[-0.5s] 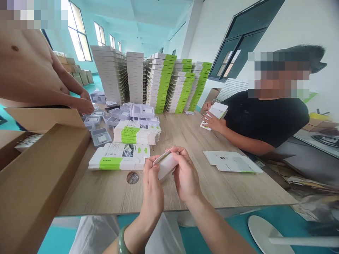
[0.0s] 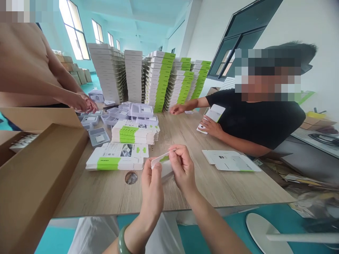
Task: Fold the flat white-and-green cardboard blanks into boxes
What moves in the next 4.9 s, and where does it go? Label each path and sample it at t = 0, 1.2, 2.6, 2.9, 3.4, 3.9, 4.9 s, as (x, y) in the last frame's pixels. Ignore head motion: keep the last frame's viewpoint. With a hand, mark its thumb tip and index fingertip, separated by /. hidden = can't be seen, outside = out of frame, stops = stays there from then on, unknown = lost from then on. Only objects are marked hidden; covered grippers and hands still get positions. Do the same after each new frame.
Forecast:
white-and-green cardboard box: (164, 167) (168, 174) (168, 193) (165, 184) (152, 186) (154, 183) (146, 180)
left hand: (159, 160)/(162, 163) (154, 165)/(162, 173) (157, 182)/(168, 179) (165, 190)/(159, 176) (157, 169)/(149, 164) (145, 165)/(142, 156) (144, 158)/(148, 153)
right hand: (172, 152)/(173, 160) (175, 169)/(172, 175) (170, 183)/(175, 173) (177, 168)/(172, 166) (161, 180)/(158, 168) (164, 175)/(160, 165) (161, 191)/(159, 174)

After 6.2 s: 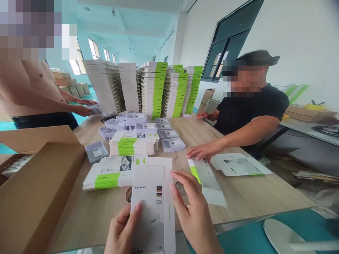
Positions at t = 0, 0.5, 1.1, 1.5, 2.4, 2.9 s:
white-and-green cardboard box: (152, 210) (151, 226) (157, 230) (153, 215) (159, 221) (156, 232)
left hand: (142, 201)/(149, 206) (135, 221)/(154, 222) (144, 241)/(157, 216) (147, 211)/(148, 213) (145, 223)/(135, 201) (136, 226)/(136, 210)
right hand: (173, 185)/(170, 173) (166, 182)/(175, 191) (172, 181)/(172, 179) (166, 195)/(155, 196) (175, 217)/(171, 187) (207, 192)/(180, 180)

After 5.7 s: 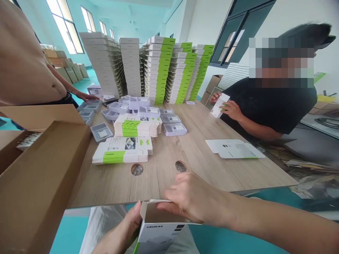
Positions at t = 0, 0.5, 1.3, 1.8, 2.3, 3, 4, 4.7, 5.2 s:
white-and-green cardboard box: (160, 231) (171, 229) (171, 168) (174, 161) (171, 157) (166, 157) (164, 153) (165, 151) (166, 151)
left hand: (143, 208)/(163, 212) (159, 215)/(164, 214) (168, 157)/(159, 171) (167, 150)/(160, 165) unknown
right hand: (157, 206)/(176, 210) (158, 204)/(176, 203) (169, 155)/(172, 151) (186, 148)/(182, 158) (183, 139)/(178, 155) (173, 142)/(174, 155) (171, 143)/(176, 144) (173, 141)/(175, 142) (172, 144)/(171, 146)

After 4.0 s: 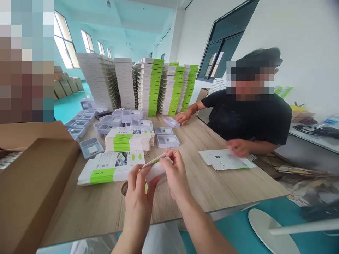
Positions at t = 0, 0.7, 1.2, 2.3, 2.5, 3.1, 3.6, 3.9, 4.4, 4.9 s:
white-and-green cardboard box: (156, 170) (156, 167) (156, 166) (162, 171) (161, 172) (155, 176) (143, 177) (164, 172) (186, 166) (190, 166)
white-and-green cardboard box: (111, 167) (111, 167) (111, 167) (111, 167) (111, 167) (111, 167) (111, 167) (111, 167) (112, 167) (127, 184)
left hand: (152, 176)/(151, 168) (152, 177)/(153, 167) (147, 164)/(152, 166) (147, 167)/(155, 168) (149, 173)/(154, 166) (146, 165)/(152, 166) (133, 153)/(141, 157) (163, 185)/(163, 179) (119, 176)/(125, 169) (112, 172)/(114, 169)
right hand: (163, 158)/(167, 159) (164, 156)/(167, 156) (163, 159)/(163, 162) (172, 162)/(166, 168) (172, 162)/(162, 164) (168, 163)/(159, 165) (157, 175)/(154, 175) (173, 168)/(169, 172) (189, 171)/(193, 164) (188, 176)/(180, 165)

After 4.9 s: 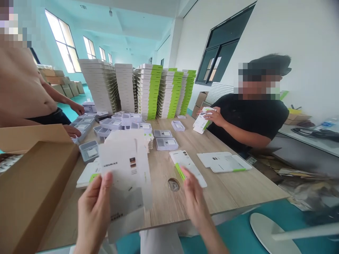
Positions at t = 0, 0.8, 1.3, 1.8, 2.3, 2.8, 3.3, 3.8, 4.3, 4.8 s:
white-and-green cardboard box: (125, 185) (148, 217) (148, 220) (152, 212) (150, 197) (154, 206) (156, 205) (159, 229) (154, 240) outside
left hand: (111, 173)/(113, 172) (135, 234)/(160, 236) (134, 240)/(166, 220) (149, 209)/(157, 196) (148, 192)/(149, 210) (143, 203)/(136, 176) (142, 202)/(134, 191) (144, 230)/(158, 220) (145, 240)/(156, 226) unknown
right hand: (186, 178)/(179, 167) (156, 188)/(155, 173) (157, 188)/(166, 192) (163, 177)/(165, 165) (159, 184)/(153, 192) (165, 191)/(164, 170) (167, 195)/(172, 190) (169, 179)/(154, 191) (157, 211)/(137, 188) (161, 235)/(167, 247)

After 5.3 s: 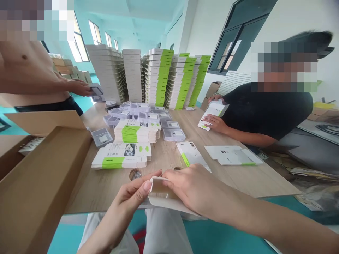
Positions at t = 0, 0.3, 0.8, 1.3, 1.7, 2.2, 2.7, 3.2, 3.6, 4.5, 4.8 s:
white-and-green cardboard box: (165, 196) (161, 192) (161, 186) (164, 186) (167, 191) (168, 190) (174, 178) (163, 170) (161, 165) (157, 167) (160, 163)
left hand: (151, 179)/(160, 174) (153, 172)/(159, 161) (153, 171)/(157, 158) (158, 167)/(160, 168) (167, 169)/(166, 174) (165, 165)/(164, 174) (168, 160)/(171, 167) (154, 166)/(158, 161) (150, 163)/(154, 156) (149, 159)/(149, 159) (150, 157)/(152, 157)
right hand: (162, 180)/(166, 189) (156, 174)/(160, 177) (160, 174)/(173, 172) (183, 171)/(179, 179) (183, 170)/(174, 175) (185, 172)/(175, 182) (188, 177)/(176, 172) (170, 160)/(165, 165) (168, 157)/(166, 158) (169, 160)/(170, 161) (171, 155)/(170, 156)

